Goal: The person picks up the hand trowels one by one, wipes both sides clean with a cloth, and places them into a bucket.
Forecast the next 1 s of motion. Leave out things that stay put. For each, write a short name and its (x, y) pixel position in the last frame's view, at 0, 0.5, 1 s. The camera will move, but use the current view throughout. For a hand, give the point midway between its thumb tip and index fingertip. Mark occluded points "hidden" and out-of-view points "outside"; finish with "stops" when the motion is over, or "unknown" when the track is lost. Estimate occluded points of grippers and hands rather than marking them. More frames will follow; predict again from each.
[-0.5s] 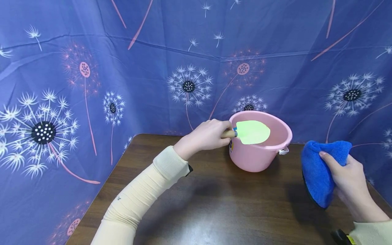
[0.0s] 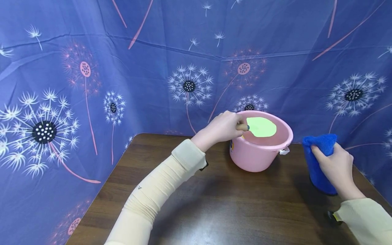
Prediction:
green hand trowel: (258, 127) (262, 129) (261, 136)
blue cloth: (318, 162) (313, 152) (318, 157)
left hand: (244, 130) (258, 131) (256, 135)
right hand: (325, 149) (310, 148) (300, 154)

